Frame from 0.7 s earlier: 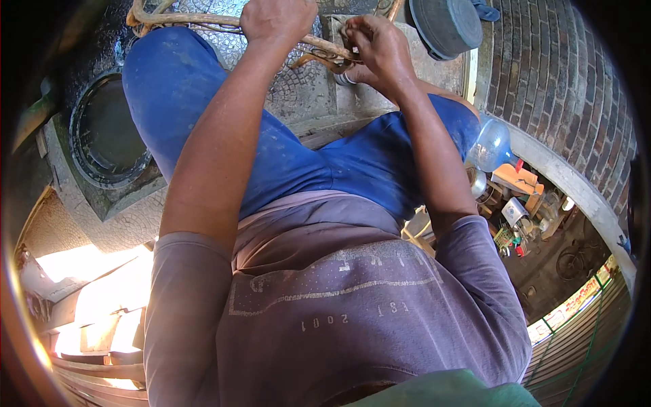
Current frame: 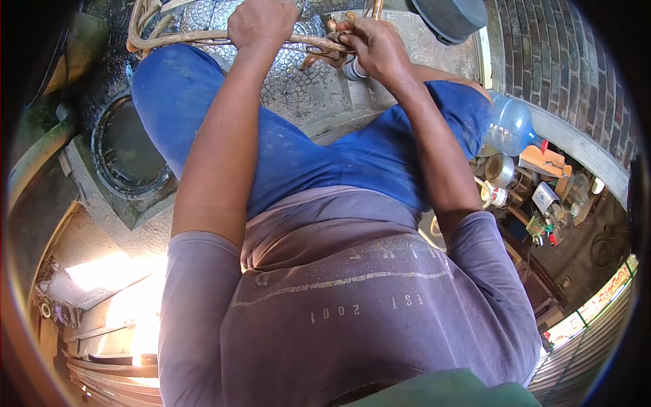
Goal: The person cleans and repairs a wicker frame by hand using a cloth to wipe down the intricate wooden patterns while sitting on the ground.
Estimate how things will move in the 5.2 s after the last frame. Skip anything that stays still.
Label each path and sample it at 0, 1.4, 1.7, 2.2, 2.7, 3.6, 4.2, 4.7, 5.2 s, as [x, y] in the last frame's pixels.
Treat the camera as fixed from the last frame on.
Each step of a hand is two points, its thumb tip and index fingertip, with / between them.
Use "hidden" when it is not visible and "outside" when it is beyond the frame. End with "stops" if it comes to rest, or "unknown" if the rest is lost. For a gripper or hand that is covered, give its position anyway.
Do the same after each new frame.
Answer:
crumpled grey-brown cloth: [345, 33] [341, 56] [341, 63] [332, 91] [285, 21] [257, 5] [258, 3] stops
small dark scraping blade: hidden hidden hidden hidden hidden [353, 32] [343, 31] stops
left hand: outside/[269, 9] [337, 29]/[332, 24] [348, 67]/[348, 42] [336, 88]/[345, 54] [289, 15]/outside [258, 8]/outside stops
right hand: [346, 38]/[342, 31] [339, 60]/[349, 49] [352, 58]/[348, 56] [344, 74]/[337, 69] [378, 38]/[378, 25] [360, 52]/[357, 37] [348, 54]/[345, 42] [356, 51]/[351, 39] [341, 53]/[339, 39]

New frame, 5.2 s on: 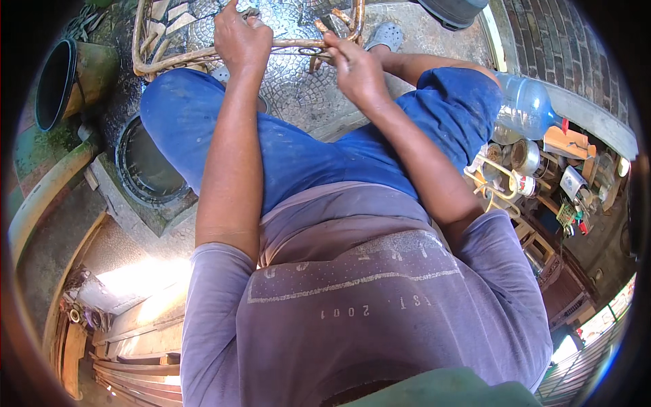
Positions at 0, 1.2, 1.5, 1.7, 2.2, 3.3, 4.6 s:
right hand: [333, 50]/[329, 37] [344, 48]/[337, 35] [351, 48]/[343, 37] [347, 33]/[340, 27] [328, 26]/[323, 23] [340, 29]/[337, 24] [362, 7]/[364, 6]

